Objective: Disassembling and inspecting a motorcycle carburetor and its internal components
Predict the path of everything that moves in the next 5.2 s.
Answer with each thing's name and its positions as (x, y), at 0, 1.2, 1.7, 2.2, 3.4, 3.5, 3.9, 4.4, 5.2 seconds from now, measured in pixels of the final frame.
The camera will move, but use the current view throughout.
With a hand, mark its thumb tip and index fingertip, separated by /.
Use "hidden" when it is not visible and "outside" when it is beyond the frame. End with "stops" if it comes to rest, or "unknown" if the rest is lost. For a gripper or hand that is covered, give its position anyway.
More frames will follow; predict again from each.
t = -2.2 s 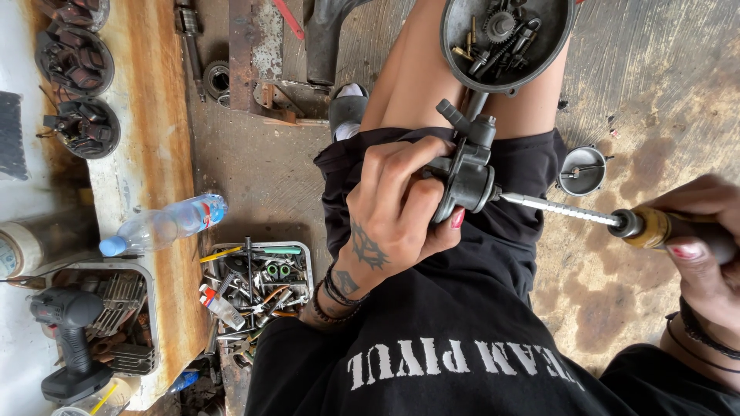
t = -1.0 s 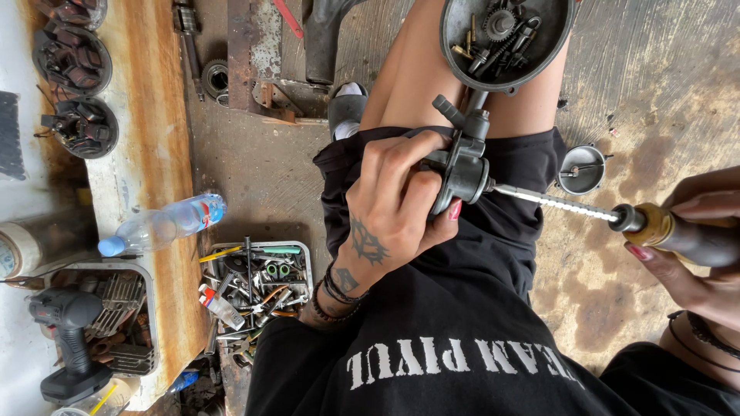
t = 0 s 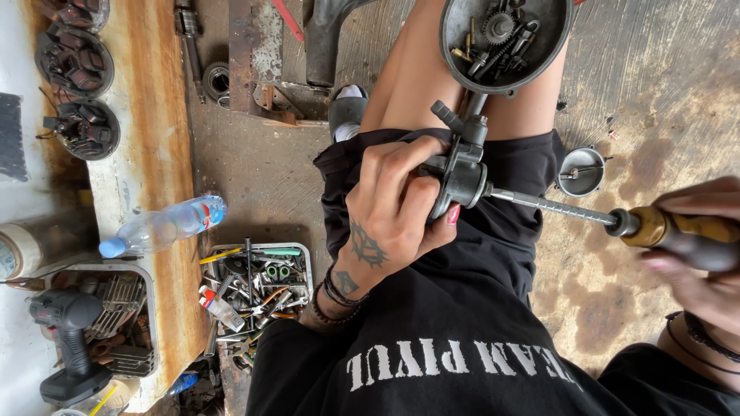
gray carburetor cover with orange float: (460, 176) (458, 174) (459, 175) (469, 180) (484, 188) (482, 187) (486, 202) (410, 183) (413, 146)
screwdriver with yellow and black handle: (634, 224) (629, 226) (619, 230) (604, 223) (610, 229) (606, 224) (591, 231) (632, 237) (611, 190)
left hand: (455, 201)/(431, 189) (456, 197)/(432, 185) (456, 199)/(430, 187) (464, 204)/(435, 195) (475, 224)/(443, 206) (476, 214)/(443, 204) (471, 232)/(440, 211) (372, 198)/(385, 187) (392, 143)/(444, 140)
right hand: (648, 256)/(657, 206) (631, 263)/(657, 209) (645, 259)/(649, 217) (632, 237)/(619, 210) (653, 239)/(630, 224) (648, 232)/(621, 217) (640, 234)/(598, 228) (667, 253)/(630, 225) (623, 233)/(624, 180)

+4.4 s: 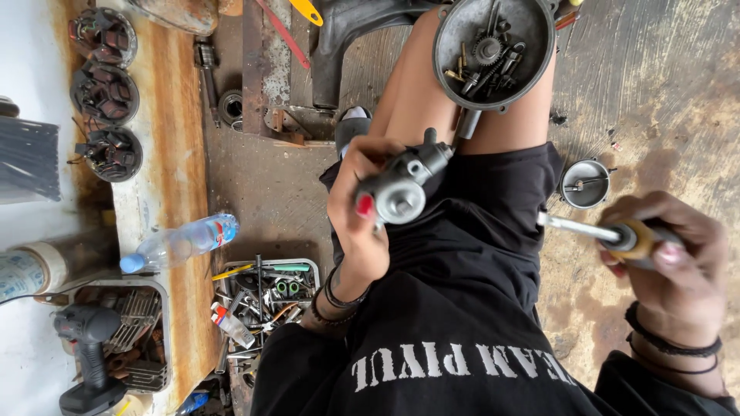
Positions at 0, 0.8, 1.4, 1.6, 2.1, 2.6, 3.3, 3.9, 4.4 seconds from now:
gray carburetor cover with orange float: (402, 190) (409, 159) (406, 151) (430, 157) (470, 181) (469, 187) (401, 163) (403, 179) (412, 186)
screwdriver with yellow and black handle: (620, 238) (599, 195) (605, 199) (584, 205) (577, 179) (574, 170) (538, 216) (534, 243) (534, 247)
left hand: (366, 201)/(382, 195) (389, 156)/(437, 153) (380, 163)/(405, 140) (400, 167)/(428, 154) (437, 185)/(460, 175) (433, 188)/(475, 183) (392, 170)/(428, 160) (411, 190)/(427, 174) (429, 200)/(429, 177)
right hand: (653, 252)/(618, 228) (613, 235)/(611, 186) (592, 243)/(578, 197) (535, 243)/(539, 212) (481, 216)/(531, 181) (488, 213)/(529, 184) (566, 227)/(551, 203) (535, 264)/(550, 229) (528, 260)/(556, 240)

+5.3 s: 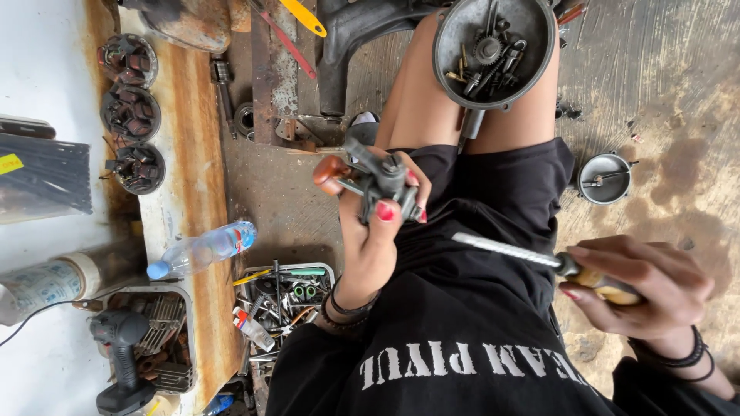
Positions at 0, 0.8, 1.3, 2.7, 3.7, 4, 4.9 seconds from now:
gray carburetor cover with orange float: (384, 191) (416, 202) (412, 202) (388, 198) (371, 177) (377, 178) (385, 81)
screwdriver with yellow and black handle: (560, 263) (554, 257) (557, 259) (520, 247) (520, 231) (569, 196) (508, 17)
left hand: (395, 199)/(398, 181) (427, 219)/(430, 178) (421, 215)/(428, 185) (408, 212)/(403, 175) (377, 185)/(394, 164) (402, 190)/(401, 166) (404, 87)/(405, 81)
right hand: (557, 286)/(576, 255) (554, 277)/(580, 249) (560, 277)/(585, 249) (530, 268)/(536, 234) (533, 246)/(529, 216) (582, 211)/(576, 189) (521, 25)/outside

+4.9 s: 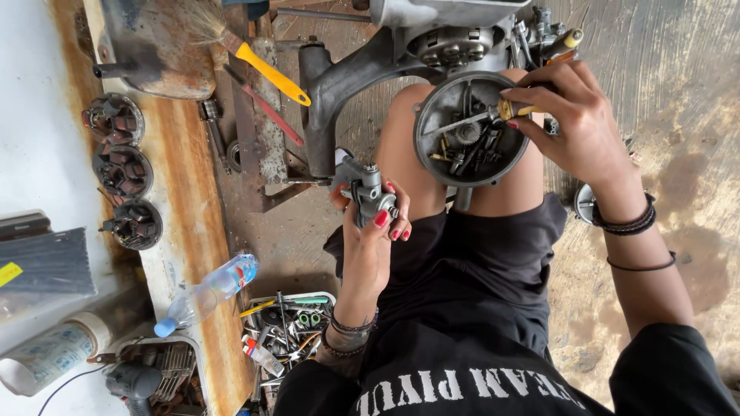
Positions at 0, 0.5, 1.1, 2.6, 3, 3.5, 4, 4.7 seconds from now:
gray carburetor cover with orange float: (371, 200) (378, 167) (396, 176) (481, 194) (483, 210) (461, 195) (458, 189) (467, 202)
left hand: (389, 211)/(391, 193) (361, 166)/(394, 163) (377, 170)/(415, 172) (492, 207)/(481, 159) (509, 238)/(486, 166) (471, 218)/(461, 155) (454, 216)/(453, 159) (479, 231)/(464, 157)
right hand: (509, 113)/(507, 93) (504, 125)/(526, 76) (554, 139)/(574, 113) (491, 200)/(488, 179) (504, 193)/(500, 179) (497, 209)/(484, 178) (463, 218)/(473, 174) (470, 234)/(486, 196)

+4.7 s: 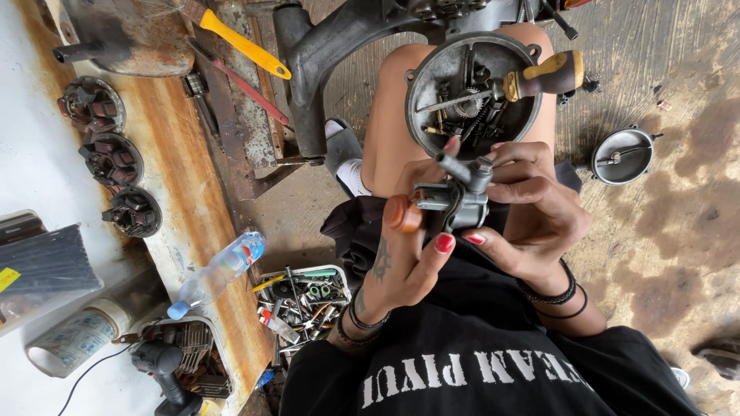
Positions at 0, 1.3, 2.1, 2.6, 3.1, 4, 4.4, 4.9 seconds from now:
gray carburetor cover with orange float: (459, 201) (450, 219) (485, 214) (476, 215) (468, 214) (473, 216) (458, 200) (454, 198)
left hand: (472, 236)/(452, 154) (440, 235)/(463, 185) (503, 257)/(471, 157) (479, 243)/(461, 183) (469, 238)/(434, 159) (480, 247)/(375, 153) (455, 225)/(378, 132) (456, 223)/(423, 166)
right hand: (464, 236)/(483, 189) (504, 224)/(516, 173) (527, 206)/(521, 192) (518, 207)/(518, 196) (519, 205)/(522, 182) (525, 203)/(531, 164) (498, 228)/(507, 177) (486, 219)/(502, 179)

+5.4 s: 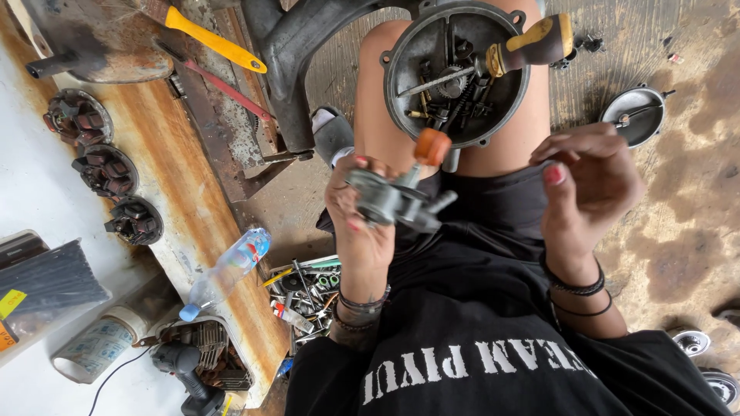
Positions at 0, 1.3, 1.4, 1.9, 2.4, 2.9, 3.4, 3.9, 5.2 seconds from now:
gray carburetor cover with orange float: (392, 201) (380, 203) (377, 206) (372, 223) (377, 249) (373, 213) (391, 215) (396, 198) (444, 165)
small brass jet: hidden hidden hidden (456, 209) (416, 235) (409, 214) (420, 216) hidden hidden
left hand: (360, 229)/(366, 158) (356, 208)/(380, 149) (355, 219)/(377, 157) (379, 244)/(388, 187) (394, 270)/(396, 217) (364, 236)/(370, 173) (370, 233)/(388, 166) (363, 226)/(374, 152) (436, 190)/(423, 144)
right hand: (550, 171)/(547, 148) (430, 125)/(431, 117) (430, 124)/(431, 120) (472, 203)/(475, 198) (440, 234)/(430, 219) (427, 234)/(424, 208) (459, 231)/(496, 197) (403, 234)/(447, 149) (466, 193)/(460, 160)

